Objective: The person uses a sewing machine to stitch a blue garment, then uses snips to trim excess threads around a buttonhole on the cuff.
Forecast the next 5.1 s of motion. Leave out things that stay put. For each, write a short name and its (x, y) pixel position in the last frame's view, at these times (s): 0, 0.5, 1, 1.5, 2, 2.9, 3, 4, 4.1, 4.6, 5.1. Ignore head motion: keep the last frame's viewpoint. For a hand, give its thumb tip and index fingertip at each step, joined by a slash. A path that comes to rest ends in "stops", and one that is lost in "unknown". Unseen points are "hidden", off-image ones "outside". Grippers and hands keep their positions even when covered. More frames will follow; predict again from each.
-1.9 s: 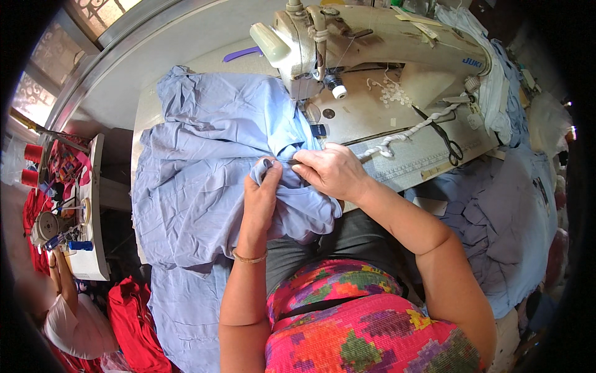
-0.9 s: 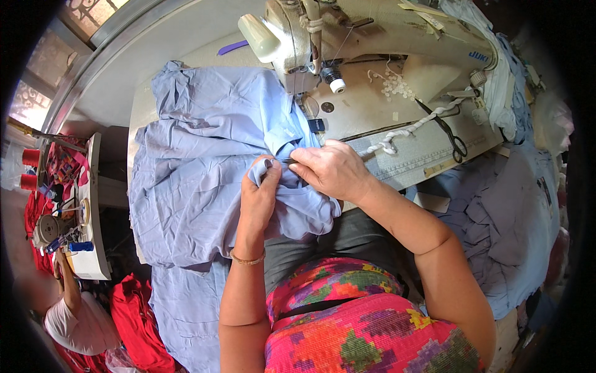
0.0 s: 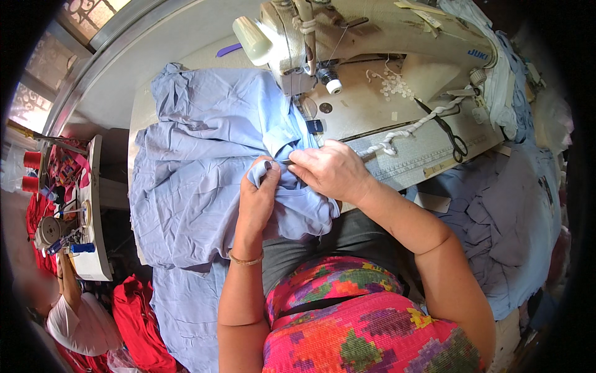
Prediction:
left hand: (276, 165)/(278, 170) (277, 165)/(278, 173) (276, 163)/(278, 170) (275, 163)/(277, 162) (278, 163)/(279, 165) (253, 160)/(257, 152) (253, 159)/(257, 152) (270, 161)/(262, 151) stops

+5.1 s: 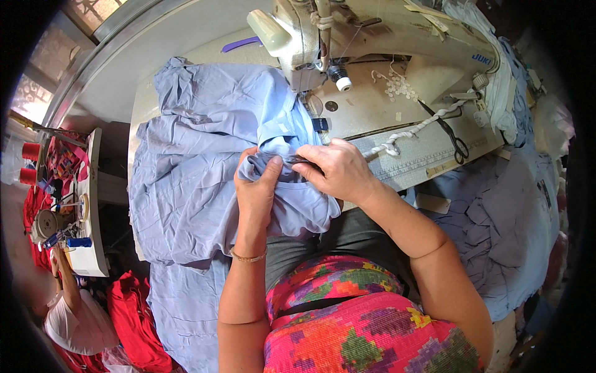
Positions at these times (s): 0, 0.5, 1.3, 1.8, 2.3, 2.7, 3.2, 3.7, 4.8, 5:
blue-handled thread snips: (305, 162) (313, 153) (302, 156) (312, 145) (306, 156) (303, 156) (304, 160) (300, 159) (302, 162) (308, 160)
left hand: (279, 158)/(269, 150) (268, 156)/(270, 150) (261, 153)/(265, 144) (259, 152)/(257, 148) (256, 153)/(254, 151) (261, 152)/(255, 151) (271, 158)/(258, 153) (273, 158)/(257, 149) (277, 160)/(262, 148) (277, 160)/(263, 148)
right hand: (297, 170)/(302, 158) (302, 161)/(305, 146) (297, 162)/(291, 147) (303, 153)/(297, 137) (300, 164)/(297, 149) (300, 164)/(298, 150) (296, 167)/(294, 154) stops

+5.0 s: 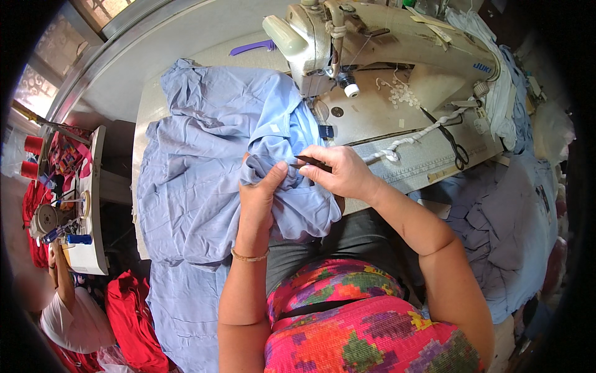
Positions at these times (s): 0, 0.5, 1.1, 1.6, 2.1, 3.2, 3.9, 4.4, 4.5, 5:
blue-handled thread snips: (315, 164) (302, 166) (301, 168) (303, 165) (303, 165) (307, 166) (308, 168) (348, 128) (354, 122) (368, 134)
white knotted fabric cord: (419, 136) (419, 136) (419, 136) (419, 136) (418, 135) (417, 136) (417, 135) (425, 138) (430, 140) (443, 124)
right hand: (302, 173)/(303, 161) (302, 173)/(305, 163) (303, 174)/(306, 165) (303, 173)/(308, 165) (304, 172)/(309, 164) (303, 174)/(307, 164) (300, 175)/(308, 167) (353, 138)/(348, 122) (362, 136)/(356, 118) (327, 73)/(327, 67)

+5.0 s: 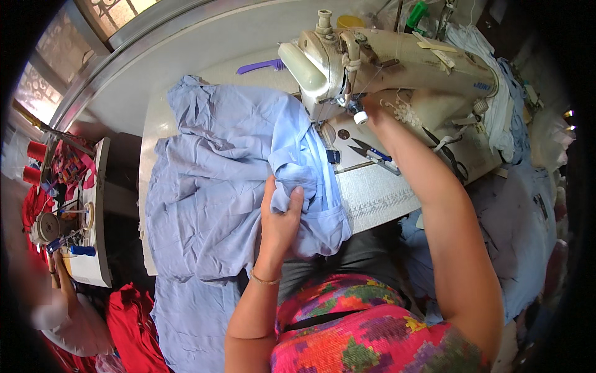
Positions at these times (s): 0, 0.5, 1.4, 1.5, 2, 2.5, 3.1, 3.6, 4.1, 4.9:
light blue shirt: (239, 178) (246, 172) (246, 181) (244, 180) (245, 183) (250, 186) (251, 184) (250, 182) (250, 182) (256, 184)
left hand: (299, 189)/(286, 175) (300, 190)/(282, 177) (298, 188)/(288, 176) (295, 186)/(285, 175) (303, 205)/(294, 172) (326, 232)/(322, 222) (324, 196)/(319, 188) (321, 199)/(318, 191) (320, 196)/(318, 192) (319, 191)/(322, 196)
right hand: (333, 94)/(333, 87) (318, 76)/(320, 72) (337, 91)/(342, 83) (342, 93)/(346, 84) (353, 198)/(339, 174) (324, 201)/(310, 190) (331, 190)/(331, 193) (331, 194)/(333, 193) (330, 191)/(331, 196) (337, 185)/(338, 181)

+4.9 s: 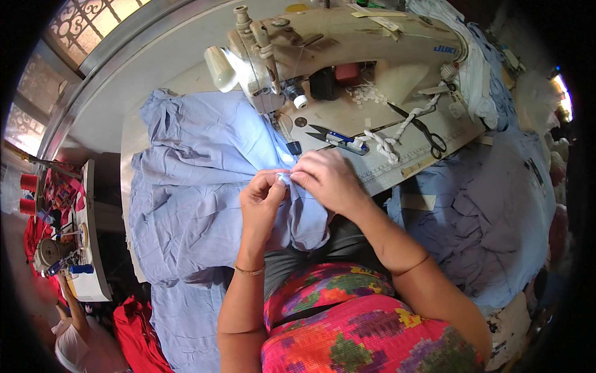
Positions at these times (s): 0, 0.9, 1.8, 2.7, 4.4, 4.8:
blue-handled thread snips: (337, 140) (301, 188) (291, 163) (293, 184) (331, 152) (331, 152)
right hand: (297, 174)/(298, 170) (293, 198)/(295, 177) (286, 174)/(290, 152) (301, 190)/(296, 174) (294, 182)/(287, 162) (286, 185)/(281, 173)

